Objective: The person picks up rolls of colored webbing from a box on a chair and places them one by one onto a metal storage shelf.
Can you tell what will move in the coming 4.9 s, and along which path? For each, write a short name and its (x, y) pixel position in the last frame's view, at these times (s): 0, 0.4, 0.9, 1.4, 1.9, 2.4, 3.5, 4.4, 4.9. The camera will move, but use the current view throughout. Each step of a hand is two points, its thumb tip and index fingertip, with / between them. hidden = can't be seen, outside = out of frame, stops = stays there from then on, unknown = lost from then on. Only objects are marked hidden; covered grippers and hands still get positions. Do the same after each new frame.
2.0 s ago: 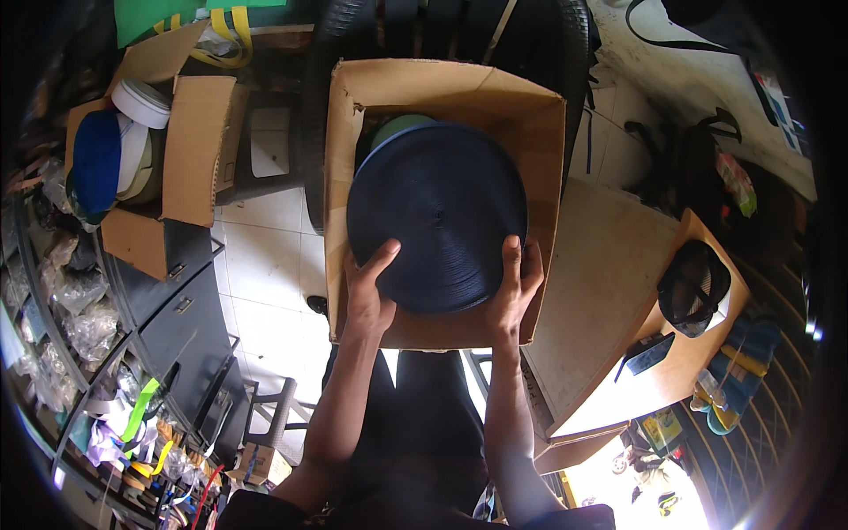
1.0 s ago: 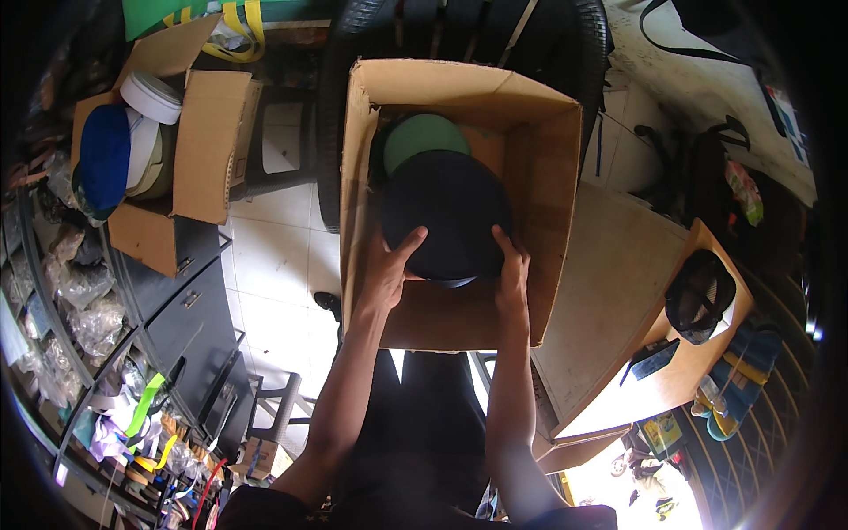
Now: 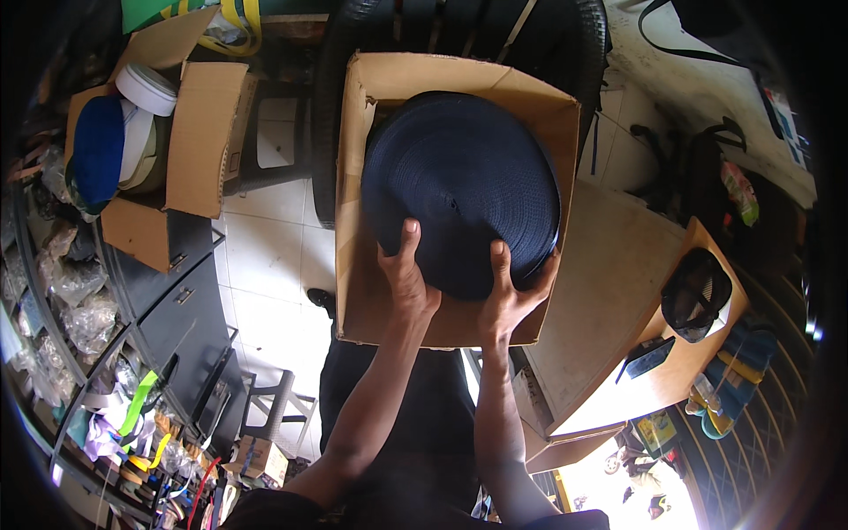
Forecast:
large navy blue webbing roll: (458, 199) (486, 186) (503, 205) (499, 198) (548, 252) (509, 209) (485, 343) (492, 284) (461, 297)
left hand: (415, 222)/(402, 203) (443, 219)/(417, 193) (435, 263)/(432, 211) (417, 241)/(464, 191) (471, 256)/(444, 179) (428, 239)/(469, 206) (449, 368)/(442, 311) (474, 314)/(464, 257) (433, 318)/(414, 274)
right hand: (501, 243)/(542, 233) (505, 256)/(515, 242) (520, 292)/(574, 261) (504, 280)/(574, 264) (588, 320)/(663, 313) (560, 265)/(613, 263) (543, 350)/(573, 322) (497, 314)/(520, 278) (510, 316)/(522, 278)

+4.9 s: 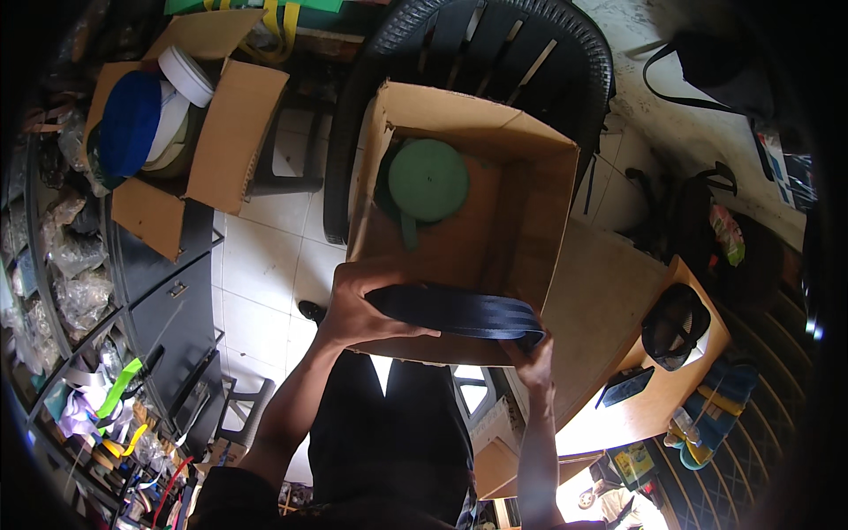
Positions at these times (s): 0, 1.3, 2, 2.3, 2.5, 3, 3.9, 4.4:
large navy blue webbing roll: (457, 314) (472, 323) (463, 330) (471, 314) (476, 314) (474, 318) (485, 307) (488, 406)
left hand: (433, 328)/(420, 287) (448, 326)/(457, 292) (408, 354)/(409, 263) (458, 334)/(469, 294) (462, 331)/(469, 296) (434, 342)/(422, 292) (455, 363)/(436, 272) (421, 495)/(386, 406)
right hand: (499, 337)/(513, 302) (486, 337)/(501, 311) (497, 370)/(547, 326) (478, 336)/(494, 317) (482, 329)/(494, 308) (490, 346)/(506, 312) (503, 341)/(567, 303) (497, 394)/(583, 346)

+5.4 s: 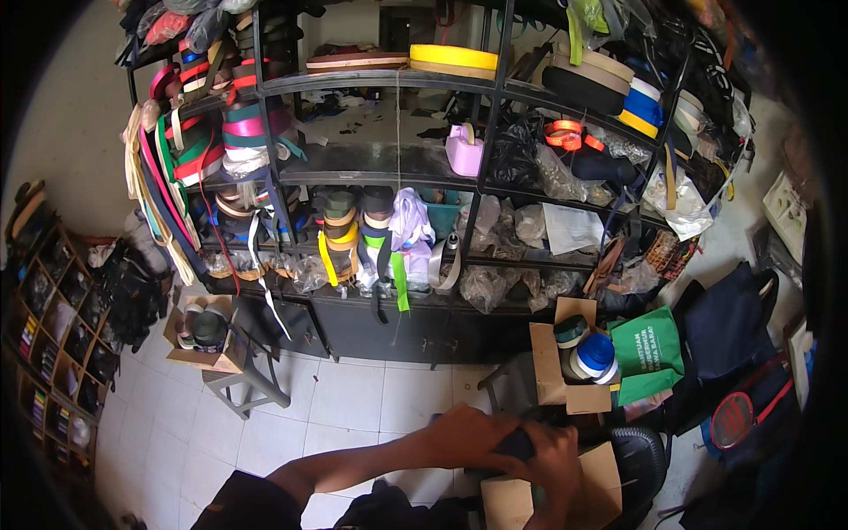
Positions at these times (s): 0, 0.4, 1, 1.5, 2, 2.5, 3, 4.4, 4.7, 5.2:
large navy blue webbing roll: (514, 445) (441, 432) (392, 317) (368, 218) (424, 66) (444, 27) (446, 26) (467, 40) (459, 43) (465, 48)
left hand: (515, 467)/(506, 427) (432, 470)/(432, 417) (368, 349)/(381, 334) (327, 241)/(338, 210) (390, 73)/(404, 46) (414, 32)/(426, 8) (446, 26)/(456, 14) (487, 38)/(492, 32) (474, 45)/(476, 40) (472, 36)/(458, 41)
right hand: (491, 458)/(524, 434) (425, 448)/(455, 420) (475, 366)/(454, 321) (487, 251)/(453, 206) (502, 79)/(481, 48) (487, 38)/(480, 18) (506, 34)/(500, 17) (510, 37)/(514, 44) (507, 39)/(511, 47) (506, 41)/(510, 49)

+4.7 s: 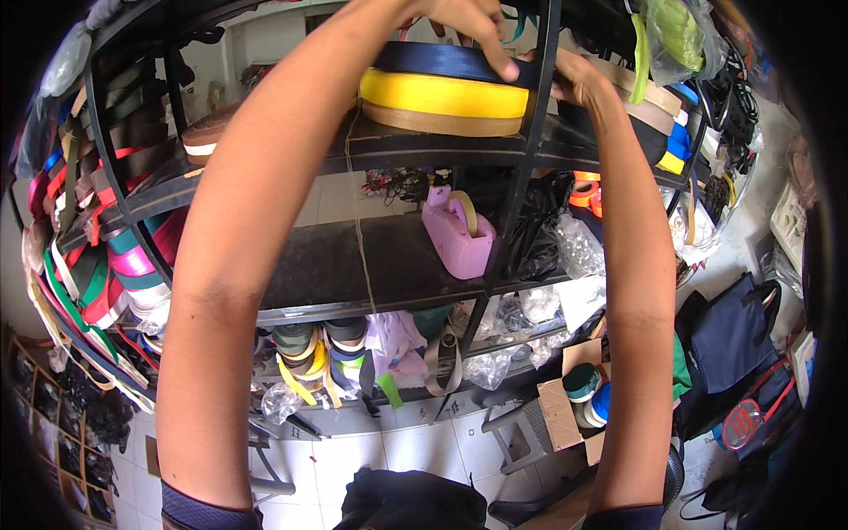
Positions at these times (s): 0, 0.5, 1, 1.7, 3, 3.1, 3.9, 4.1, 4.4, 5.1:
large navy blue webbing roll: (450, 61) (458, 68) (465, 70) (450, 65) stops
turquoise webbing roll: hidden hidden hidden hidden (579, 512) (579, 512) (579, 512) (579, 512) (567, 512) outside
left hand: (499, 72)/(486, 56) (488, 52)/(444, 55) (486, 106)/(478, 45) (490, 374)/(491, 366) outside outside (576, 522)/(569, 513) (575, 516)/(568, 504) (556, 512)/(551, 501) (546, 524)/(537, 510)
right hand: (520, 50)/(525, 62) (520, 53)/(517, 64) (552, 51)/(547, 56) (532, 361)/(533, 352) outside outside outside outside/(579, 529) (572, 520)/(587, 519) outside

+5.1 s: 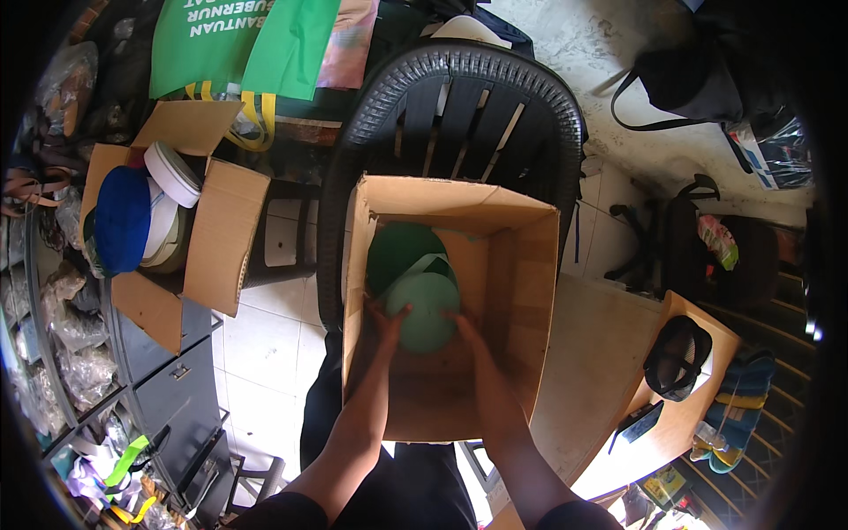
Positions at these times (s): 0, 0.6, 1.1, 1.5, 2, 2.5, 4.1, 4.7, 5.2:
turquoise webbing roll: (424, 311) (441, 328) (458, 358) (485, 400) outside hidden hidden hidden hidden
left hand: (405, 303)/(375, 294) (433, 343)/(427, 320) (438, 383)/(438, 342) (441, 488)/(468, 457) unknown
right hand: (440, 315)/(449, 302) (461, 328)/(464, 298) (465, 373)/(468, 338) (456, 389)/(477, 343) outside unknown

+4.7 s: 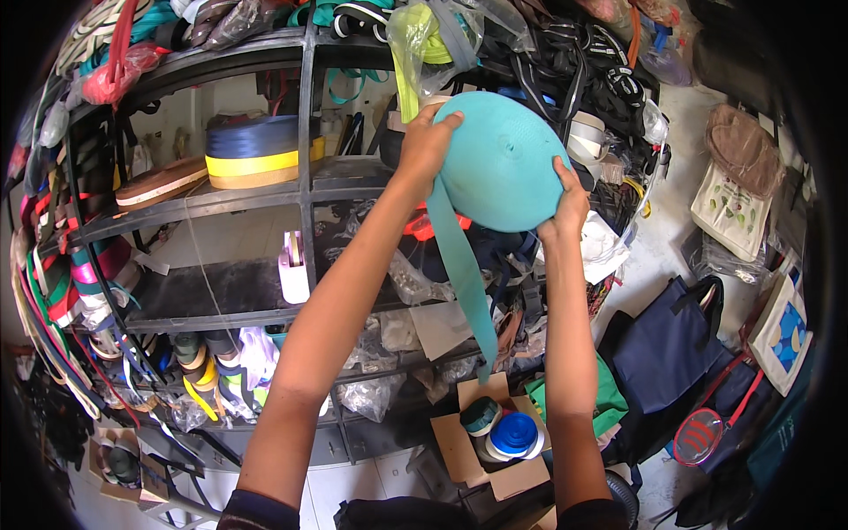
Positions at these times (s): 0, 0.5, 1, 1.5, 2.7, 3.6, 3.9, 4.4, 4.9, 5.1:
turquoise webbing roll: (502, 159) (507, 163) (491, 134) (492, 122) (516, 113) (477, 84) (473, 82) stops
left hand: (464, 117)/(459, 118) (474, 118)/(471, 117) (450, 98)/(440, 92) (453, 96)/(434, 92) (501, 105)/(458, 85) (458, 78)/(425, 74) (454, 72)/(425, 73) stops
right hand: (558, 156)/(554, 152) (559, 163)/(547, 158) (548, 137)/(540, 133) (549, 127)/(546, 124) (570, 129)/(558, 119) (526, 75)/(522, 84) (510, 76)/(519, 86) (503, 78)/(510, 88) stops

